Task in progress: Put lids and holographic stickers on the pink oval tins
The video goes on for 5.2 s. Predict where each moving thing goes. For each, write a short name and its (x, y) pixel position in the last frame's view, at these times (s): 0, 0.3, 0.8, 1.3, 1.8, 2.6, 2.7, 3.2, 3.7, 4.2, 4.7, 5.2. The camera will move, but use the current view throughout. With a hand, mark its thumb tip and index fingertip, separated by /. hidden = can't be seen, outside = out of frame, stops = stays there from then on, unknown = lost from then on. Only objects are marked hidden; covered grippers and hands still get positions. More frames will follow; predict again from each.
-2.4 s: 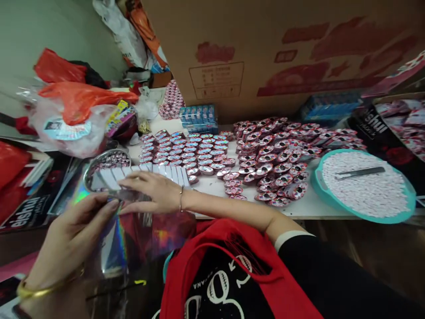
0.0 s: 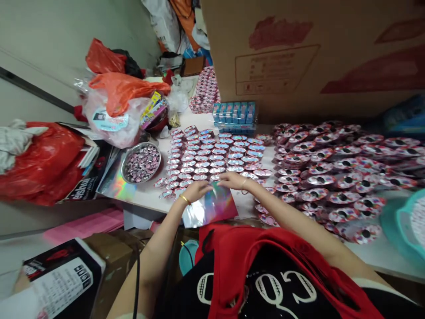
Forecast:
holographic sticker sheet: (209, 204) (205, 182) (206, 174) (208, 171) (207, 171) (205, 167) stops
small holographic sticker: hidden hidden hidden hidden hidden (252, 169) (255, 165) (254, 163) (250, 157) (255, 160) stops
left hand: (213, 187)/(210, 189) (211, 167)/(209, 161) (220, 155)/(223, 153) (216, 156)/(217, 151) (219, 157)/(223, 147) (247, 165)/(232, 156) (248, 163)/(233, 153) (249, 163)/(238, 152) (247, 166)/(240, 153) (258, 166)/(253, 166) (258, 163)/(253, 165) (257, 168)/(255, 169)
right hand: (217, 185)/(220, 187) (219, 159)/(224, 164) (222, 151)/(222, 156) (227, 151)/(226, 155) (227, 152)/(227, 155) (262, 163)/(262, 167) (266, 159)/(264, 164) (261, 159)/(261, 163) (260, 159)/(258, 160) (270, 163)/(265, 168) (271, 164)/(269, 169) (270, 167)/(269, 170)

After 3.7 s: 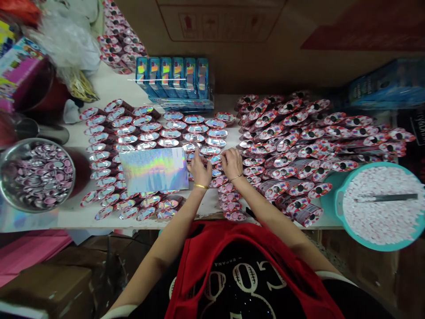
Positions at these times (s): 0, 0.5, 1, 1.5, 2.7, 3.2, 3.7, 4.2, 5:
holographic sticker sheet: (154, 170) (154, 170) (154, 170) (154, 170) (176, 181) (180, 174) (182, 168) (180, 166) (189, 179)
small holographic sticker: (211, 151) (216, 158) (216, 158) (216, 158) hidden hidden hidden hidden hidden
left hand: (208, 162)/(197, 147) (219, 171)/(213, 170) (219, 164)/(214, 166) (220, 165)/(218, 166) (176, 161)/(180, 156) (182, 182)/(181, 174) (184, 156)/(187, 140) (186, 163)/(191, 147) (223, 205)/(208, 187)
right hand: (222, 154)/(221, 153) (234, 164)/(229, 167) (235, 164)/(233, 168) (234, 164)/(233, 165) (184, 152)/(191, 161) (197, 142)/(202, 152) (200, 138)/(203, 146) (201, 136)/(200, 144) (236, 201)/(237, 203)

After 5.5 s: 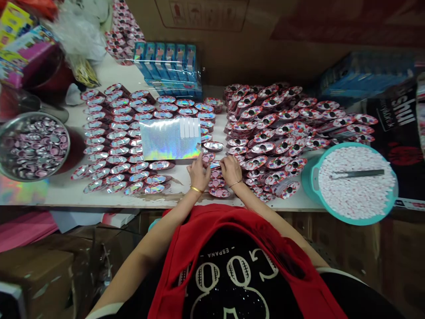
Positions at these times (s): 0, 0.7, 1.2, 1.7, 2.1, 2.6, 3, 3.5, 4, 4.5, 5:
holographic sticker sheet: (171, 139) (171, 139) (173, 142) (172, 139) (172, 139) (172, 139) (172, 139) (171, 139) (168, 144) (167, 147) (170, 143)
small holographic sticker: (214, 164) hidden hidden (207, 158) stops
small holographic sticker: (200, 147) (190, 159) (181, 172) (210, 163) (210, 166) (210, 167) (210, 168) (214, 162) stops
left hand: (209, 167)/(202, 151) (198, 156)/(196, 158) (190, 168)/(187, 170) (203, 162)/(200, 165) (200, 161)/(199, 163) (201, 161)/(199, 163) (199, 159)/(198, 162) (198, 162)/(191, 161) (179, 130)/(181, 124) (167, 129)/(172, 126) (160, 126)/(159, 113)
right hand: (221, 162)/(220, 164) (209, 150)/(204, 142) (201, 146)/(194, 140) (215, 159)/(217, 164) (211, 154)/(212, 157) (212, 155)/(213, 157) (212, 155)/(213, 158) (213, 155)/(213, 144) (187, 134)/(194, 119) (175, 124)/(177, 130) (179, 121)/(180, 126)

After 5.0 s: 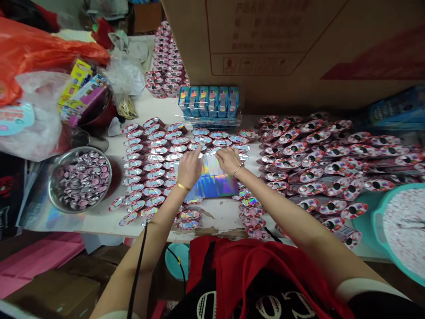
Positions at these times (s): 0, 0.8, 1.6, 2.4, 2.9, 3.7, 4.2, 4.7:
small holographic sticker: hidden (243, 211) (256, 211) stops
small holographic sticker: hidden hidden hidden hidden (264, 227) (258, 220) stops
left hand: (202, 162)/(201, 149) (240, 218)/(222, 198) (254, 216)/(242, 201) (255, 215)/(251, 209) (258, 224)/(250, 222) (247, 216)/(246, 218) (222, 190)/(221, 183) (200, 163)/(204, 159)
right hand: (217, 154)/(216, 158) (263, 207)/(250, 207) (268, 213)/(268, 216) (266, 212)/(269, 197) (275, 225)/(267, 225) (267, 222)/(266, 225) (267, 221)/(265, 213) (206, 175)/(208, 159)

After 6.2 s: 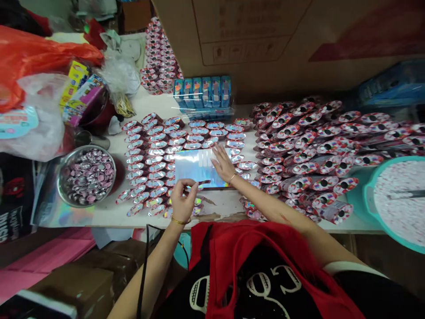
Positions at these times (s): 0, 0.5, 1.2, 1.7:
small holographic sticker: (202, 183) (262, 220) (261, 215) (258, 216)
left hand: (196, 184)/(194, 186) (253, 216)/(248, 217) (253, 210)/(251, 212) (228, 197)/(224, 198)
right hand: (213, 159)/(211, 150) (269, 219)/(270, 223) (269, 213)/(270, 217) (270, 216)/(270, 206)

